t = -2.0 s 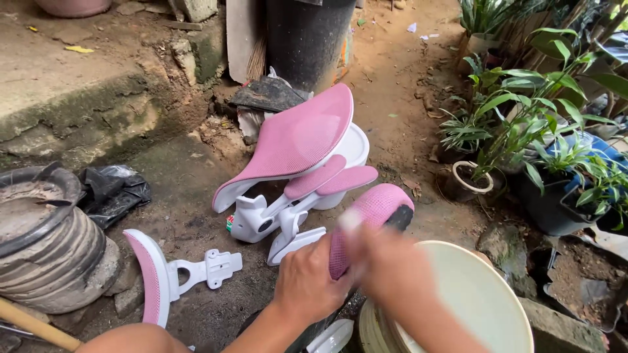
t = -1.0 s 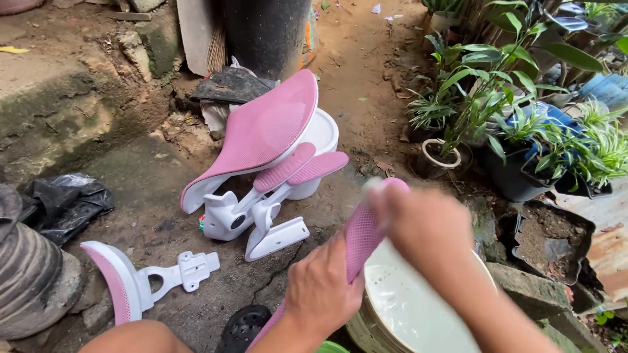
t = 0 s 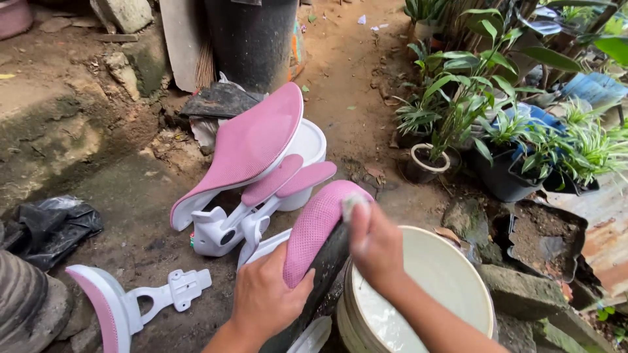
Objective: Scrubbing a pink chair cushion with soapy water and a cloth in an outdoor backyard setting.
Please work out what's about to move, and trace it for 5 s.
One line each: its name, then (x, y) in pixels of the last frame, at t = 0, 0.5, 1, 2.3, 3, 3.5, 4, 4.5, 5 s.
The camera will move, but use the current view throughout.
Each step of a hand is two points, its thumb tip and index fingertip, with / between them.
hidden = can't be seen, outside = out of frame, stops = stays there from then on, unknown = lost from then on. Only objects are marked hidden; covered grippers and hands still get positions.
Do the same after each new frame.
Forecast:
pink mesh seat cushion with black underside: (316, 255) (298, 256) (285, 261) (268, 259) (274, 271) (271, 252) (271, 256) (268, 239) (265, 217)
white soapy scrubbing cloth: (352, 205) (351, 193) (340, 191) (272, 219) (322, 318) (315, 284) (310, 256) (305, 232) (266, 248)
left hand: (313, 271)/(296, 248) (288, 277)/(273, 253) (277, 282)/(261, 249) (273, 273)/(259, 256) (268, 269)/(237, 234) (270, 259)/(249, 231) (268, 251)/(248, 227) (260, 261)/(244, 243) (249, 249)/(238, 236)
right hand: (356, 208)/(353, 205) (356, 187)/(349, 208) (345, 186)/(337, 200) (281, 217)/(290, 221) (325, 331)/(342, 321) unknown

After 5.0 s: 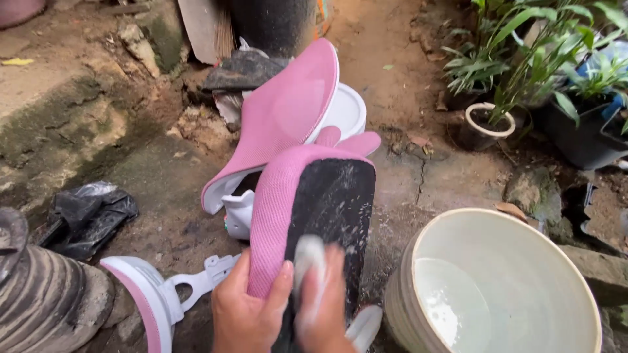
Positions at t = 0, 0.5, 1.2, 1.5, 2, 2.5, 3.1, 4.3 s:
pink mesh seat cushion with black underside: (306, 227) (309, 247) (306, 252) (308, 235) (298, 254) (305, 256) (314, 257) (313, 245)
white soapy scrubbing cloth: (308, 263) (345, 221) (276, 340) (314, 251) outside (292, 345) (344, 265) (333, 237)
left hand: (288, 270)/(274, 252) (295, 264)/(281, 246) (278, 240)/(264, 228) (287, 248)/(276, 235) (257, 242)/(248, 238) (287, 243)/(261, 225) (291, 250)/(268, 239) (291, 247)/(269, 236)
right hand: (324, 254)/(332, 233) (344, 236)/(342, 235) (279, 342)/(286, 324) (315, 257)/(316, 252) outside/(269, 351) (300, 333)/(300, 320) (346, 262)/(341, 269) (339, 235)/(333, 241)

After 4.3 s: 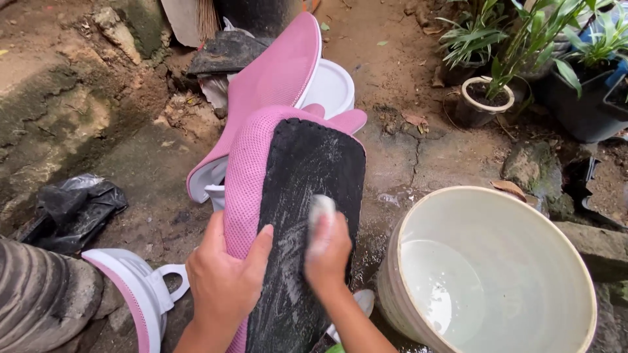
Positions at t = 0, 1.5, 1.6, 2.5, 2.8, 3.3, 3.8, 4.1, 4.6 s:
pink mesh seat cushion with black underside: (291, 226) (291, 231) (295, 238) (314, 266) (324, 281) (329, 288) (340, 271) (348, 235) (360, 232)
white soapy scrubbing cloth: (320, 216) (355, 258) (343, 267) outside (369, 236) (341, 245) (359, 154) (315, 246) (333, 254)
left hand: (267, 229)/(243, 217) (267, 254)/(242, 234) (272, 248)/(241, 226) (326, 288)/(280, 215) (335, 328)/(306, 260) outside/(301, 314) outside/(304, 326) outside/(309, 316) (344, 339)/(318, 300)
right hand: (326, 214)/(321, 219) (361, 254)/(360, 266) (356, 248)/(353, 263) outside (374, 271)/(389, 246) (371, 269)/(374, 255) (367, 197)/(372, 192) (353, 283)/(341, 258) (367, 285)/(365, 270)

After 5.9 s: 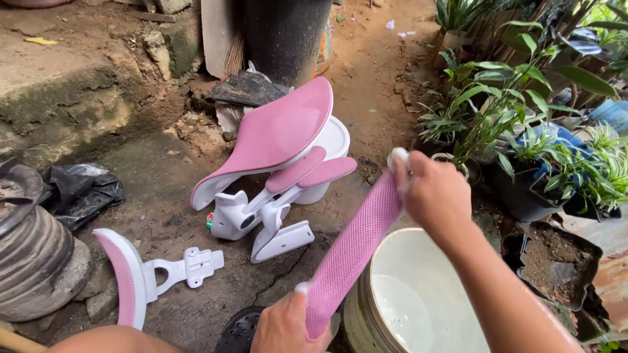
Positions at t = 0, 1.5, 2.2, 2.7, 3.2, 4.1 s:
pink mesh seat cushion with black underside: (353, 250) (358, 247) (363, 248) (368, 240) (364, 229) (330, 260)
white soapy scrubbing cloth: (397, 160) (308, 286) (391, 206) (396, 194) (432, 202) (398, 196)
left hand: (322, 318)/(307, 280) (322, 315)/(313, 284) (340, 304)/(322, 279) (345, 295)/(328, 271) (340, 286)/(322, 263) (299, 351)/(268, 299)
right hand: (390, 161)/(407, 178) (326, 308)/(333, 296) (390, 221)/(399, 225) (395, 204)/(409, 214) (429, 206)/(440, 221) (406, 171)/(383, 183)

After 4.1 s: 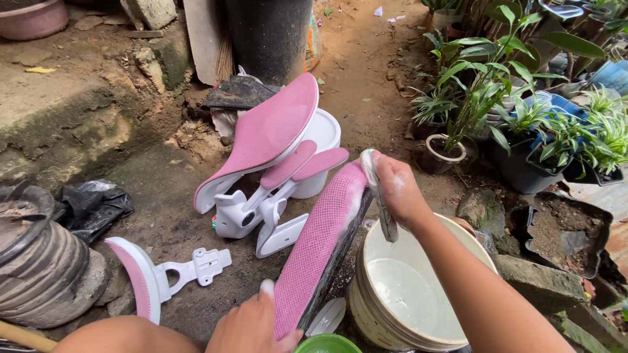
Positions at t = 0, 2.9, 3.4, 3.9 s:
pink mesh seat cushion with black underside: (319, 250) (252, 347) (240, 328) (230, 317)
left hand: (293, 337)/(263, 292) (139, 64)/(195, 137) outside/(15, 219) (11, 277)/(40, 282)

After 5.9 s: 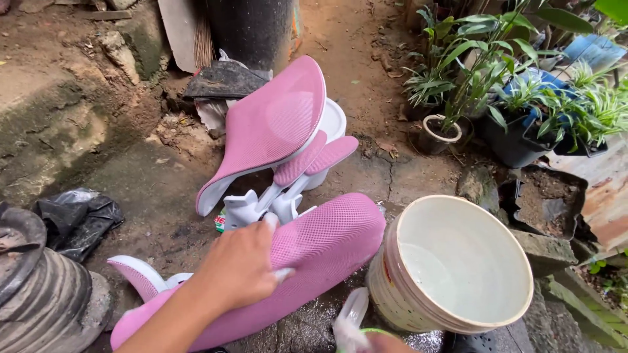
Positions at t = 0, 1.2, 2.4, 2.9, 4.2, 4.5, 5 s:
pink mesh seat cushion with black underside: (280, 275) (303, 255) (322, 255) (338, 247) (308, 246) (296, 255) (293, 256)
white soapy scrubbing cloth: (349, 329) (361, 214) (345, 228) (389, 185) (341, 245) (383, 195) (375, 206)
left hand: (289, 271)/(272, 229) (302, 254)/(289, 226) (315, 266)/(313, 237) (331, 266)/(331, 239) (304, 265)/(296, 217) (293, 270)/(284, 215) (291, 267)/(282, 216)
right hand: (392, 342)/(383, 316) (352, 221)/(357, 225) (358, 227)/(371, 233) (378, 197)/(397, 217) (345, 250)/(358, 252) (381, 200)/(386, 213) (365, 220)/(371, 218)

